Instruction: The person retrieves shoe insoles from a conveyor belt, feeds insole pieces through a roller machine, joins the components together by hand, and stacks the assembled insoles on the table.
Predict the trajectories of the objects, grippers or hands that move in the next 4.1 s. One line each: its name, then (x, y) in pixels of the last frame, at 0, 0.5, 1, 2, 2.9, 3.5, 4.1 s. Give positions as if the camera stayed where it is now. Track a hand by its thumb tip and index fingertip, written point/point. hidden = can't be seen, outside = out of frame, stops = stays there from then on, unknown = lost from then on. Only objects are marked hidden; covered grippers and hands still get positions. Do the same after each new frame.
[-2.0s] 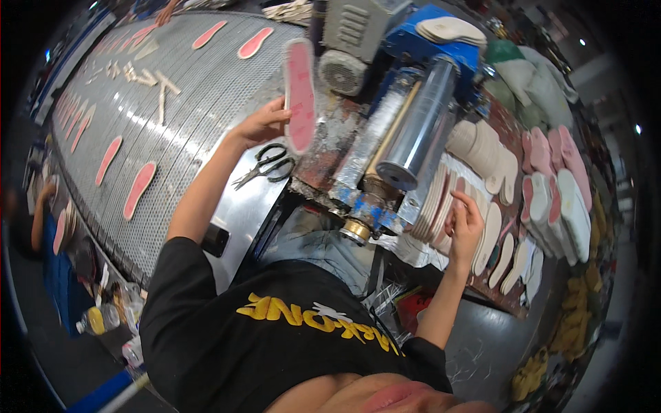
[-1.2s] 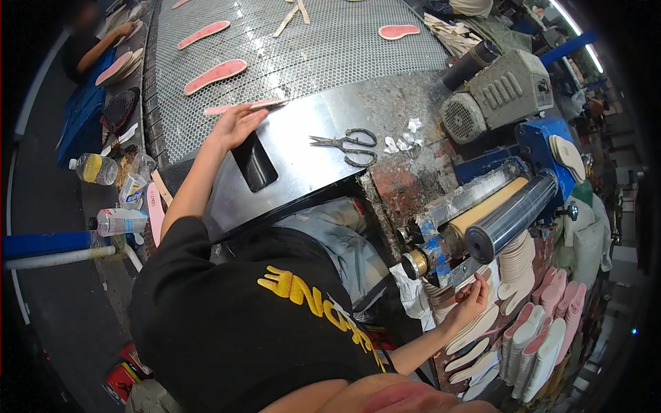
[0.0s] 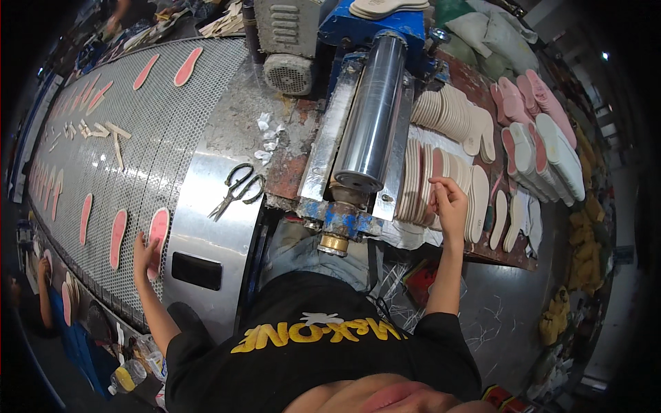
stack of cream insoles: (456, 116) (456, 116) (452, 111) (405, 268) (322, 295) (319, 303) (313, 309)
left hand: (156, 240)/(143, 231) (155, 236)/(153, 239) (171, 217)/(167, 209) (324, 276)/(325, 253) (311, 306)/(306, 269) (315, 318)/(315, 281) (317, 307)/(318, 276)
right hand: (437, 183)/(430, 181) (462, 124)/(476, 119) (449, 116)/(464, 115) (440, 290)/(426, 265) (341, 295)/(330, 269) (339, 297)/(329, 278) (371, 351)/(331, 313)

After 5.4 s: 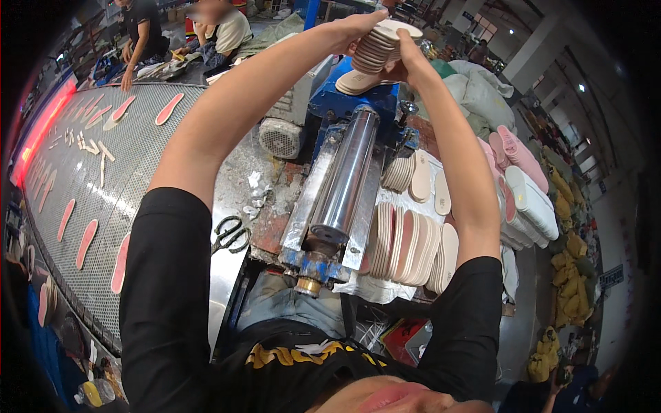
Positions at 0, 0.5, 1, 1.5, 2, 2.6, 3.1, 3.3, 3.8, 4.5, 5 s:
stack of cream insoles: (380, 45) (367, 62) stops
pink and cream insole: hidden hidden hidden hidden (435, 75) (341, 180) (222, 190) (190, 219) (172, 140) (175, 114) (175, 114)
left hand: (388, 17)/(385, 37) (357, 25)/(356, 50) (360, 34)/(363, 50) (363, 41)/(366, 51) (338, 61)/(336, 60) (294, 187)/(323, 140) (201, 197)/(218, 195) (167, 221)/(191, 223) (140, 152)/(160, 151) (196, 194)/(195, 217) (197, 189)/(195, 213)
right hand: (398, 30)/(383, 44) (354, 35)/(379, 47) (389, 32)/(402, 48) (368, 38)/(391, 53) (489, 92)/(485, 86) (402, 196)/(392, 192) (418, 225)/(411, 218) (416, 231)/(409, 229) (427, 241)/(419, 239) (386, 36)/(411, 32) (388, 29)/(410, 47)

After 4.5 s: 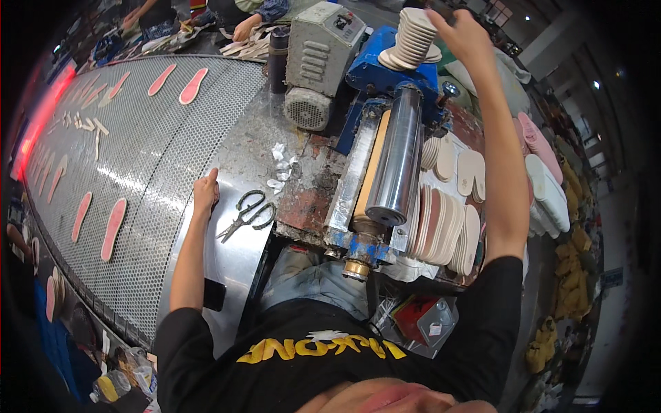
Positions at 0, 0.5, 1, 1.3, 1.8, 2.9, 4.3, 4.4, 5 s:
pink and cream insole: hidden hidden (421, 12) (481, 124) (383, 147) (218, 115) (226, 87) stops
stack of cream insoles: (426, 223) (426, 223) (426, 223) (426, 223) (426, 223) (426, 223) (436, 212) (453, 222) (401, 319)
left hand: (214, 167)/(213, 192) (215, 163)/(213, 187) (219, 163)/(213, 185) (228, 170)/(228, 180) (330, 147)/(365, 110) (185, 117)/(208, 117) (223, 158)/(217, 181) (252, 202)/(244, 223) (397, 310)/(404, 283)
right hand: (430, 15)/(452, 14) (429, 7)/(450, 29) (453, 12)/(455, 22) (532, 141)/(525, 133) (447, 173)/(439, 165) (457, 231)/(449, 226) (424, 228)/(453, 217) (449, 246)/(446, 235) (389, 344)/(377, 312)

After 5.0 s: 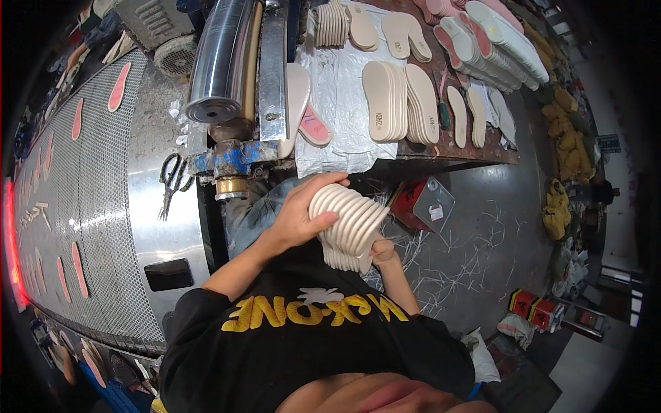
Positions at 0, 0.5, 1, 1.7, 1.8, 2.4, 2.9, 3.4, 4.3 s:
stack of cream insoles: (348, 225) (372, 227) (374, 223) (332, 231) (333, 224) (364, 164) (303, 98) stops
pink and cream insole: hidden hidden hidden hidden hidden hidden hidden (400, 67) (138, 89)
left hand: (340, 215)/(342, 177) (373, 217)/(368, 190) (354, 228)/(361, 179) (299, 226)/(314, 229) (302, 224)/(315, 224) (283, 189)/(296, 198) (261, 233)/(268, 235) (153, 138)/(160, 126) (157, 134)/(160, 81)
right hand: (373, 251)/(349, 218) (365, 240)/(351, 207) (376, 238)/(380, 194) (383, 226)/(371, 212) (400, 230)/(383, 218) (395, 162)/(385, 154) (337, 118)/(366, 121) (454, 89)/(447, 78) (341, 66)/(323, 66)

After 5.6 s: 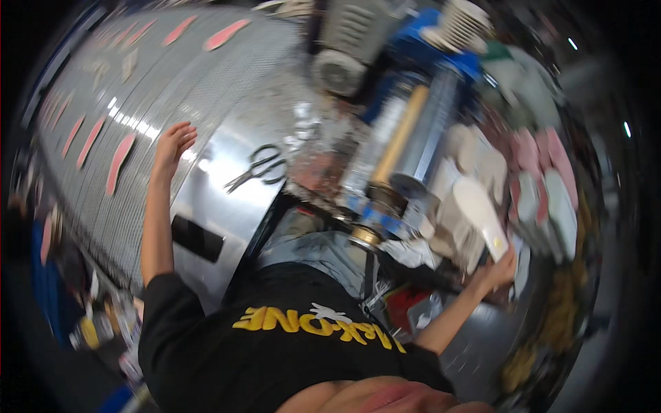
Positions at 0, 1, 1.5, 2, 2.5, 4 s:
pink and cream insole: (480, 217) (395, 126) (194, 158) (138, 196) (123, 169) (123, 169)
pink and cream insole: hidden hidden hidden hidden (471, 5) (245, 124)
left hand: (187, 126)/(192, 122) (306, 126)/(328, 90) (219, 134)/(230, 128) (155, 187)/(165, 183) (235, 169)/(233, 180) (219, 124)/(244, 132)
right hand: (512, 249)/(510, 242) (457, 193)/(441, 187) (459, 224)/(449, 221) (512, 99)/(515, 87) (479, 16)/(491, 27) (467, 195)/(455, 192)

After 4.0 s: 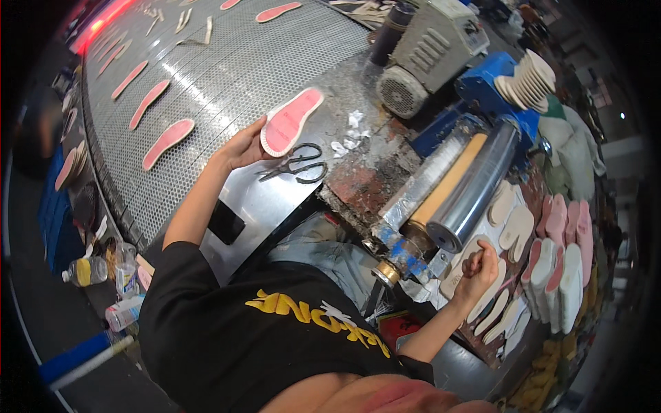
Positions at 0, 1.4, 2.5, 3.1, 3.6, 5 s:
pink and cream insole: (291, 121) (311, 29) stops
pink and cream insole: hidden (536, 63) (434, 135) (261, 86) (264, 79) (365, 57)
left hand: (265, 114)/(288, 127) (304, 119)/(292, 131) (391, 115)/(448, 105) (238, 82)/(260, 96) (241, 75)/(245, 84) (354, 111)/(336, 119)
right hand: (489, 248)/(480, 242) (531, 67)/(551, 84) (491, 212)/(477, 201) (494, 247)/(485, 243) (483, 272)/(475, 268) (495, 304)/(494, 296)

